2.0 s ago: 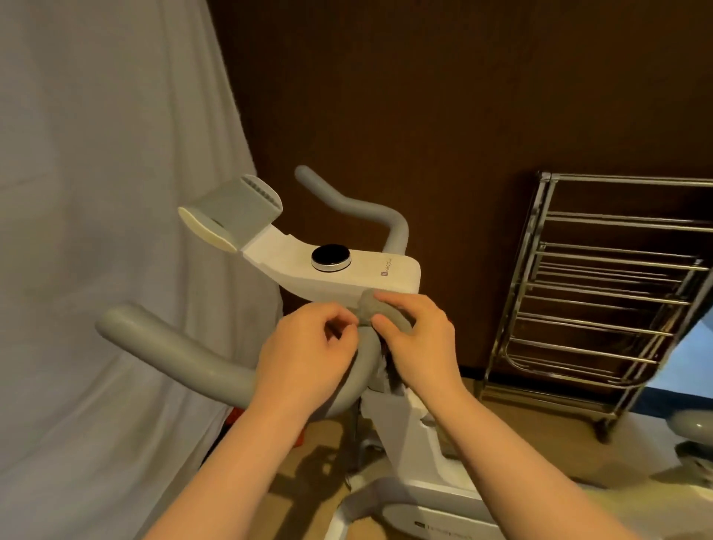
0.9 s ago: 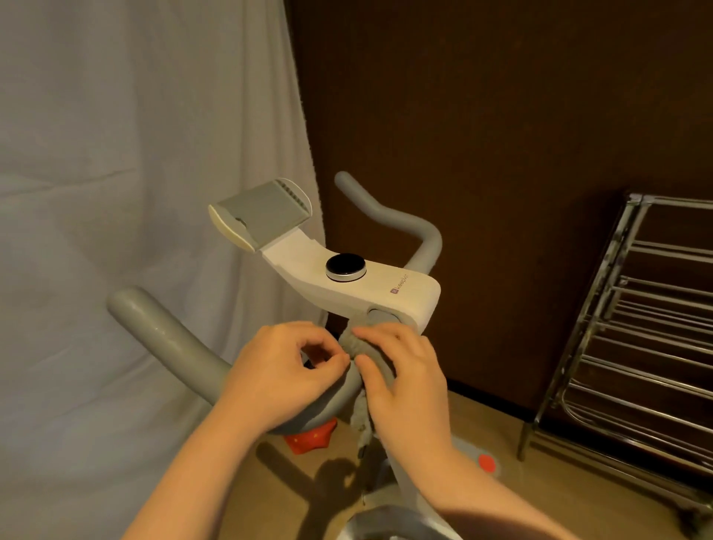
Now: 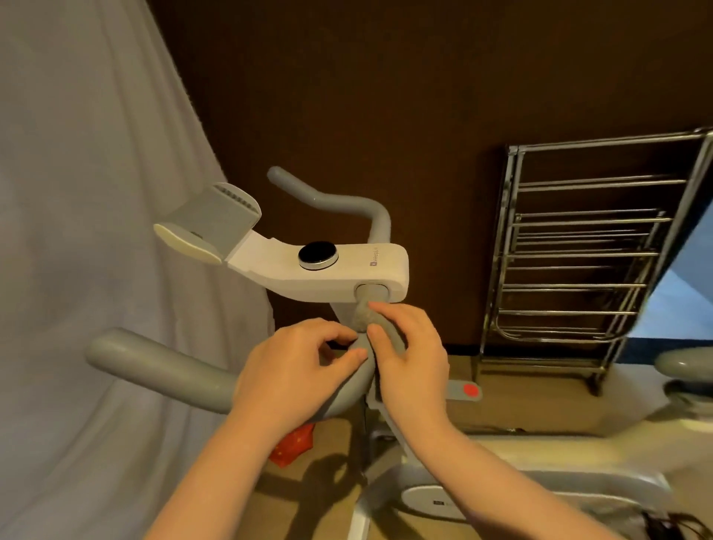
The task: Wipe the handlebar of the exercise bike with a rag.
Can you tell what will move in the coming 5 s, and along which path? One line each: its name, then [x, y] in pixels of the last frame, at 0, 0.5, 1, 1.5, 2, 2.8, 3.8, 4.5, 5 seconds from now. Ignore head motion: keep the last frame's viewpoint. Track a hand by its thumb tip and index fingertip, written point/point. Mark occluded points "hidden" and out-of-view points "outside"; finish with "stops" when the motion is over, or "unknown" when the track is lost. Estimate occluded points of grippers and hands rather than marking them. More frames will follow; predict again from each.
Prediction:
grey rag: [377, 325] [392, 311] [379, 285] [363, 329] [368, 343] [387, 300] [393, 323] [339, 345] [361, 341]
left hand: [370, 347]/[365, 334] [370, 348]/[364, 332] [369, 343]/[363, 334] [333, 365]/[345, 357] [335, 366]/[346, 372] [327, 368]/[346, 368] [335, 385]/[344, 365] [336, 380]/[346, 365] [324, 404]/[304, 368]
right hand: [371, 322]/[367, 303] [395, 304]/[400, 294] [377, 284]/[374, 267] [358, 335]/[349, 314] [358, 348]/[346, 333] [385, 293]/[393, 278] [394, 324]/[396, 318] [345, 344]/[324, 334] [360, 343]/[345, 319]

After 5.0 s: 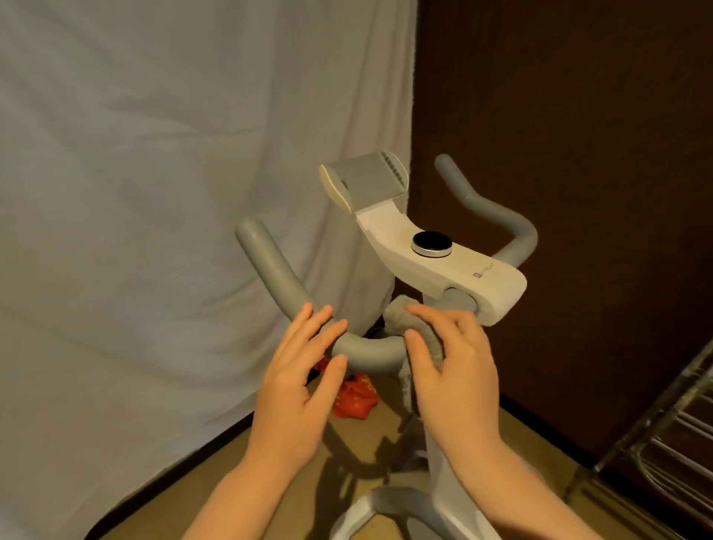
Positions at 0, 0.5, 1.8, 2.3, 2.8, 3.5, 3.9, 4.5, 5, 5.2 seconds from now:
grey rag: [410, 327] [434, 325] [426, 344] [388, 328] [415, 313] [450, 298] [379, 334] [322, 302] [299, 298] [282, 286]
left hand: [345, 351]/[348, 316] [346, 345]/[354, 322] [341, 338]/[356, 331] [335, 333]/[352, 330] [391, 338]/[401, 336] [394, 341]/[399, 337] [349, 347]/[353, 321] [296, 337]/[294, 307] [278, 320]/[280, 297] [263, 307]/[261, 280]
right hand: [408, 329]/[407, 301] [432, 315]/[437, 291] [424, 340]/[434, 320] [386, 324]/[387, 301] [418, 311]/[419, 288] [446, 296]/[448, 288] [379, 340]/[373, 320] [321, 308]/[319, 290] [304, 315]/[299, 287] [285, 294]/[278, 267]

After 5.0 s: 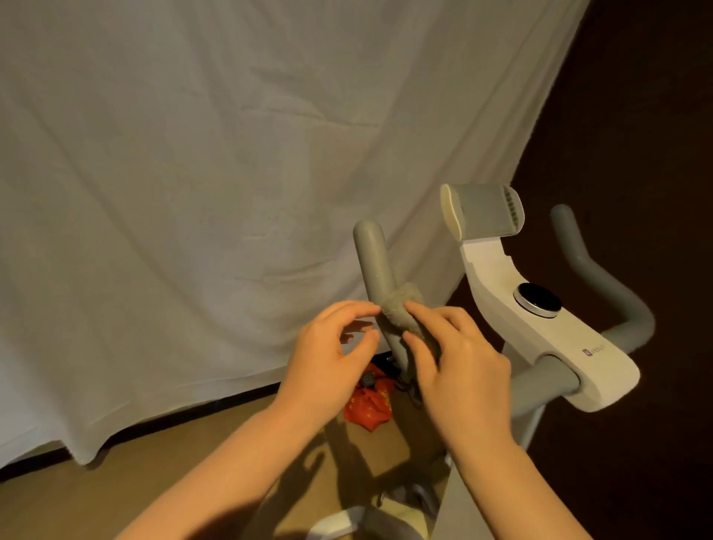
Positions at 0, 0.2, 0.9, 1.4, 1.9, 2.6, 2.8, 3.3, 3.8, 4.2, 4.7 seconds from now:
grey rag: [403, 316] [386, 297] [394, 284] [373, 243] [368, 252] [366, 255] [376, 241] [408, 302] [388, 266] [397, 280] [381, 248]
left hand: [375, 330]/[384, 309] [363, 312]/[374, 287] [353, 273]/[361, 244] [352, 251]/[356, 221] [349, 260]/[357, 225] [347, 270]/[351, 235] [350, 263]/[353, 224] [356, 283]/[357, 226] [352, 292]/[351, 236] [358, 278]/[359, 226] [369, 277]/[365, 229]
right hand: [403, 335]/[405, 305] [387, 306]/[388, 278] [396, 270]/[402, 249] [382, 233]/[387, 210] [356, 264]/[368, 245] [355, 276]/[359, 260] [377, 218]/[378, 211] [405, 268]/[391, 267] [389, 230]/[372, 231] [387, 242]/[368, 243] [387, 228]/[379, 216]

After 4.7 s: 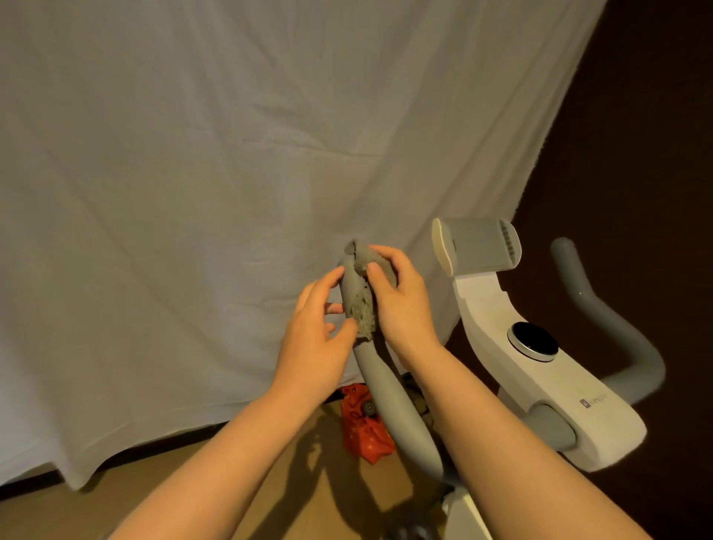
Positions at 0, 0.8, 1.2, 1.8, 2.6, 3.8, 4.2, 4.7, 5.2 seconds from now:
grey rag: [364, 285] [358, 315] [353, 313] [364, 320] [329, 322] [330, 301] [333, 294] [342, 335] [349, 378]
left hand: [350, 315]/[347, 266] [334, 284]/[353, 260] [342, 271]/[360, 267] [344, 269]/[359, 261] [336, 270]/[357, 264] [336, 270]/[357, 263] [333, 261]/[354, 248] [337, 293]/[358, 292] [346, 320]/[369, 324]
right hand: [371, 265]/[363, 253] [345, 305]/[362, 296] [336, 311]/[352, 305] [349, 325]/[364, 310] [339, 320]/[335, 334] [330, 291]/[330, 297] [333, 296]/[330, 303] [347, 332]/[345, 344] [365, 379]/[382, 404]

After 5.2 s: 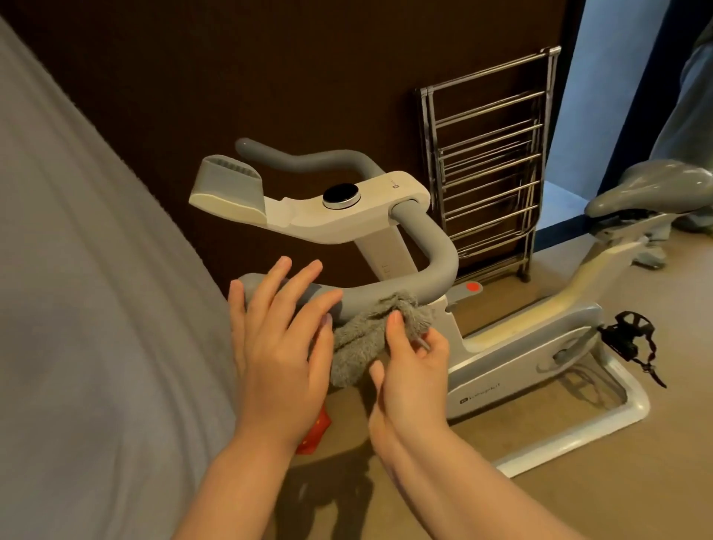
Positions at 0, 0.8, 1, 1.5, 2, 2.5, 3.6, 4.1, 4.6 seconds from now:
grey rag: [374, 334] [413, 311] [414, 299] [433, 306] [441, 300] [430, 294] [460, 272] [463, 271] [440, 242]
left hand: [321, 316]/[336, 289] [383, 297]/[387, 276] [387, 298]/[396, 277] [396, 293]/[400, 275] [384, 298]/[390, 282] [397, 292]/[398, 278] [452, 257]/[447, 251] [458, 259]/[453, 247] [435, 258]/[429, 254]
right hand: [389, 308]/[402, 306] [426, 289]/[431, 289] [419, 293]/[427, 287] [444, 279]/[457, 279] [463, 268]/[472, 270] [429, 259]/[429, 246] [456, 248]/[458, 242] [456, 245]/[456, 237] [433, 219]/[420, 198]

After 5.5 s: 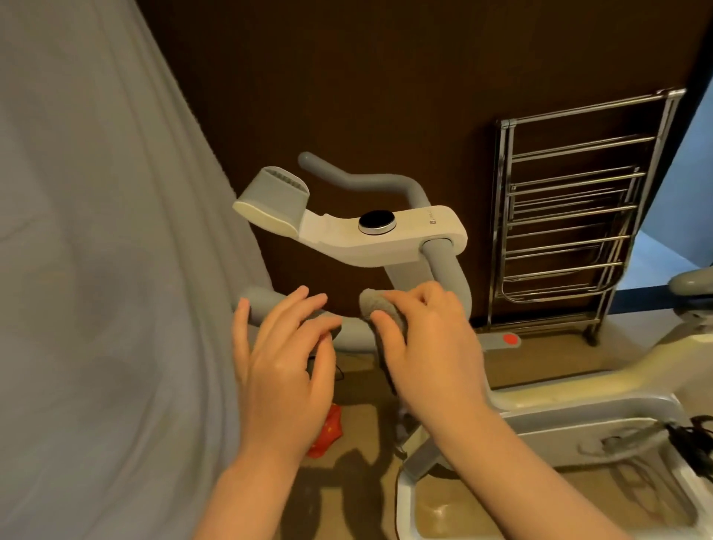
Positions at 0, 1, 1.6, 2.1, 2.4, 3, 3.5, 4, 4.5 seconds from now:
grey rag: [380, 308] [454, 300] [456, 261] [459, 261] [463, 265] [470, 311] [469, 317] [471, 296] [440, 266]
left hand: [327, 334]/[342, 321] [432, 299]/[438, 296] [439, 276]/[448, 281] [440, 281]/[449, 286] [441, 280]/[445, 289] [463, 284]/[458, 282] [444, 292]/[450, 292] [441, 288]/[448, 295] [430, 278]/[432, 292]
right hand: [374, 301]/[375, 280] [455, 290]/[442, 268] [455, 278]/[441, 262] [453, 267]/[444, 247] [451, 273]/[447, 249] [462, 267]/[467, 264] [481, 285]/[479, 271] [468, 263]/[476, 250] [442, 262]/[429, 244]

